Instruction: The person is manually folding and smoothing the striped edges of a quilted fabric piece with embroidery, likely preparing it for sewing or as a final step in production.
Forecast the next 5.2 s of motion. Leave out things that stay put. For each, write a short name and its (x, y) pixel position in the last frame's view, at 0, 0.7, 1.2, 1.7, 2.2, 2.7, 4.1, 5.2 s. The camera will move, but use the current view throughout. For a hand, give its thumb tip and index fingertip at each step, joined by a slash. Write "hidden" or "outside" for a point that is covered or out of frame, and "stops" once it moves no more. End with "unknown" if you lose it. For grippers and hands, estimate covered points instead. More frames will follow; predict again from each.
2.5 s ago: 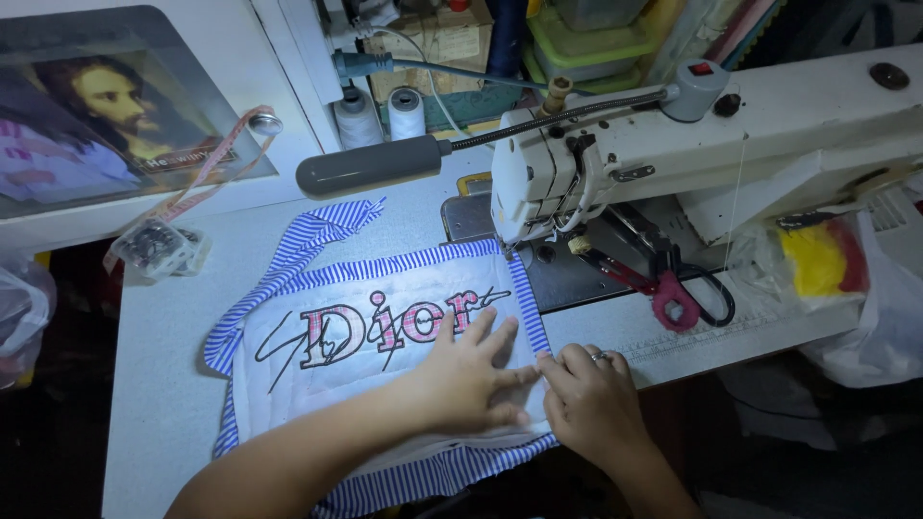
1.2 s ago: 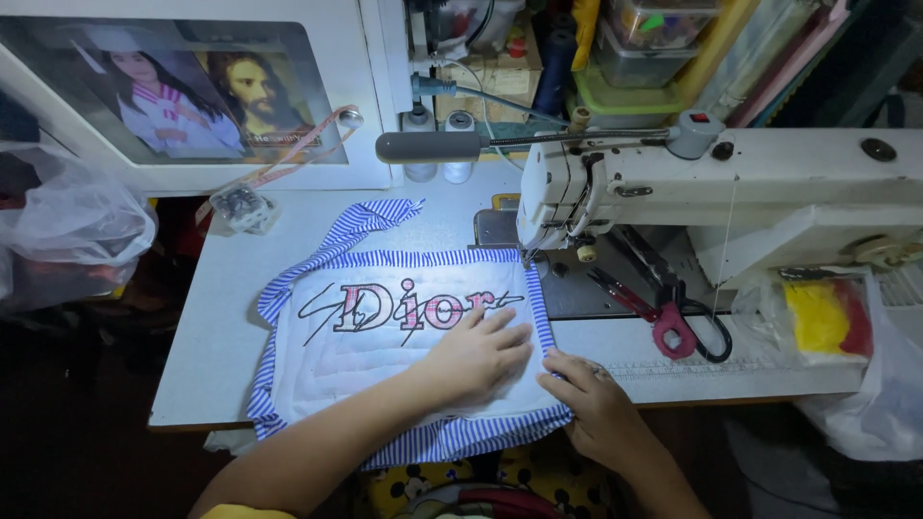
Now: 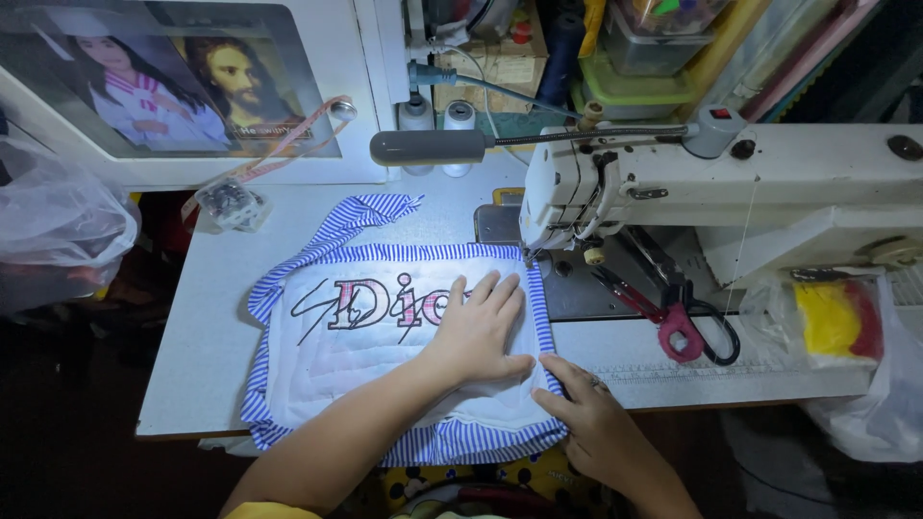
left hand: (537, 361)/(522, 288) (527, 357)/(524, 295) (532, 374)/(549, 358) (523, 378)/(534, 363) (520, 376)/(539, 361) (523, 378)/(535, 365) (513, 318)/(517, 280) (521, 322)/(523, 280)
right hand: (572, 423)/(535, 390) (566, 419)/(537, 382) (584, 415)/(565, 368) (564, 374)/(567, 328) (560, 375)/(556, 336) (559, 385)/(555, 333) (568, 421)/(536, 377) (566, 413)/(535, 377)

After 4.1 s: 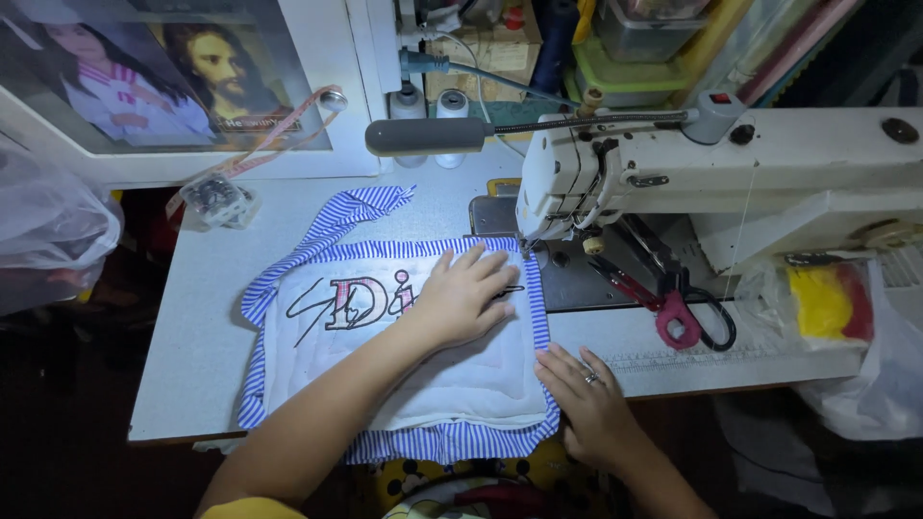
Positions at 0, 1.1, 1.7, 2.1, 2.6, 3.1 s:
quilted Dior fabric with blue striped trim: (399, 343) (400, 340) (398, 327) (397, 301) (394, 271) (399, 266)
left hand: (512, 312)/(515, 274) (520, 316)/(521, 273) (515, 299)/(509, 253) (510, 271)/(504, 229) (500, 240)/(496, 204) (449, 208)/(446, 191)
right hand: (569, 414)/(536, 371) (566, 406)/(534, 370) (563, 381)/(532, 349) (560, 346)/(530, 323) (553, 307)/(526, 296) (550, 308)/(522, 284)

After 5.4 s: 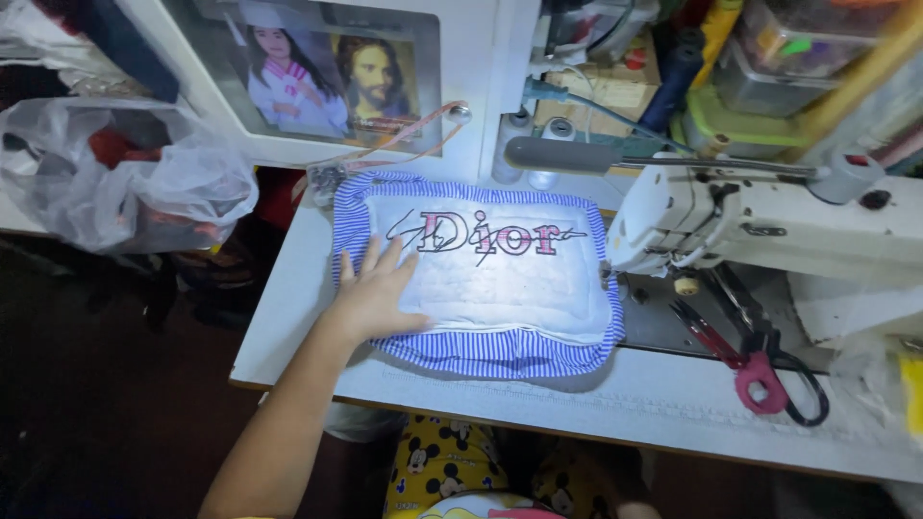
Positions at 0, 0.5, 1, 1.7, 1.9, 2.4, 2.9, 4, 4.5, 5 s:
left hand: (437, 326)/(422, 259) (579, 321)/(593, 319) (573, 334)/(598, 325) (567, 337)/(597, 321) (567, 336)/(595, 317) (562, 338)/(591, 330) (563, 337)/(593, 329) (572, 346)/(601, 336) (580, 340)/(595, 328) (586, 345)/(606, 323)

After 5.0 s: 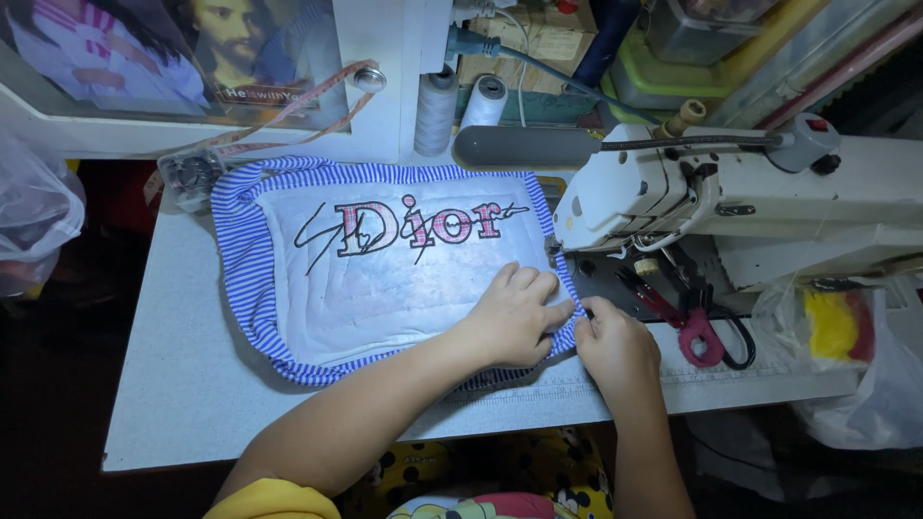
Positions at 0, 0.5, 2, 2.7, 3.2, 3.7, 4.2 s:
left hand: (549, 337)/(565, 308) (546, 336)/(566, 315) (546, 345)/(563, 306) (545, 344)/(566, 309) (548, 345)/(574, 310) (542, 377)/(573, 325) (559, 369)/(576, 327)
right hand: (588, 321)/(585, 306) (586, 330)/(583, 308) (588, 306)/(580, 303) (583, 314)/(581, 277) (587, 317)/(586, 296) (592, 337)/(583, 309) (595, 329)/(580, 311)

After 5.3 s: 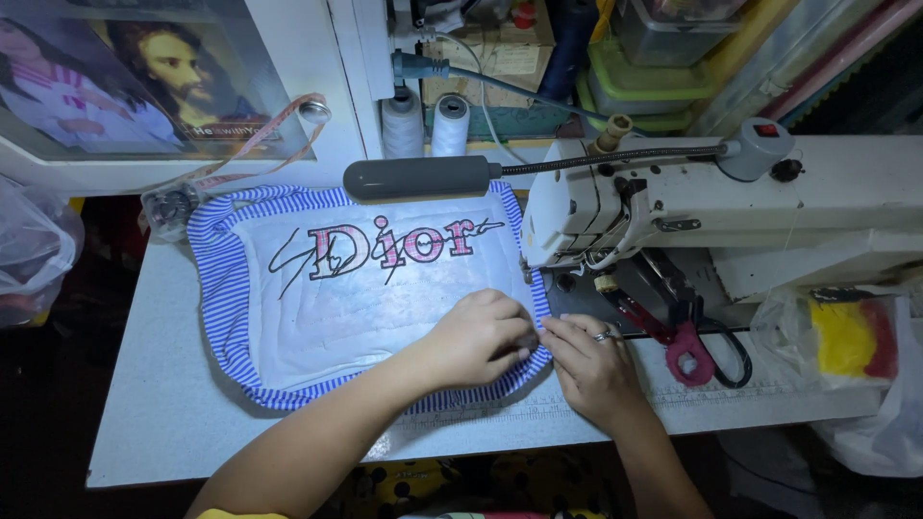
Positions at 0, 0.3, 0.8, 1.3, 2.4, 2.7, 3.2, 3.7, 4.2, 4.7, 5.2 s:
left hand: (528, 357)/(524, 347) (506, 360)/(540, 347) (514, 365)/(541, 337) (515, 382)/(537, 354) (526, 323)/(515, 258) (533, 336)/(525, 245) (531, 337)/(533, 244) (531, 338)/(532, 241) (530, 311)/(531, 244) (540, 314)/(531, 243) (542, 313)/(533, 244)
right hand: (557, 351)/(540, 337) (556, 351)/(547, 333) (567, 344)/(559, 338) (558, 347)/(540, 340) (552, 353)/(536, 343) (561, 358)/(542, 340) (565, 357)/(534, 341) (556, 355)/(533, 336) (559, 357)/(537, 339) stops

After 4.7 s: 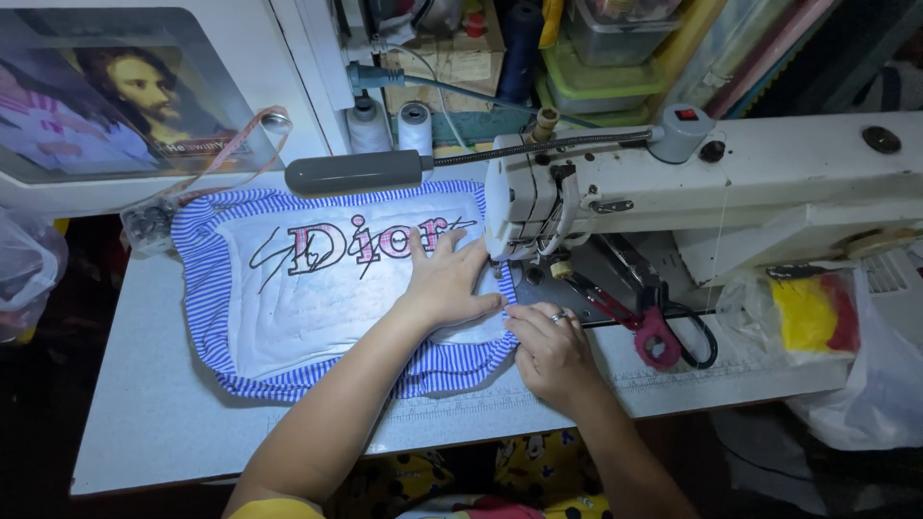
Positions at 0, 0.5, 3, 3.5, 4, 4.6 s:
left hand: (503, 300)/(493, 233) (505, 298)/(494, 234) (493, 297)/(488, 234) (496, 293)/(496, 231) (496, 299)/(494, 239) (478, 321)/(486, 324)

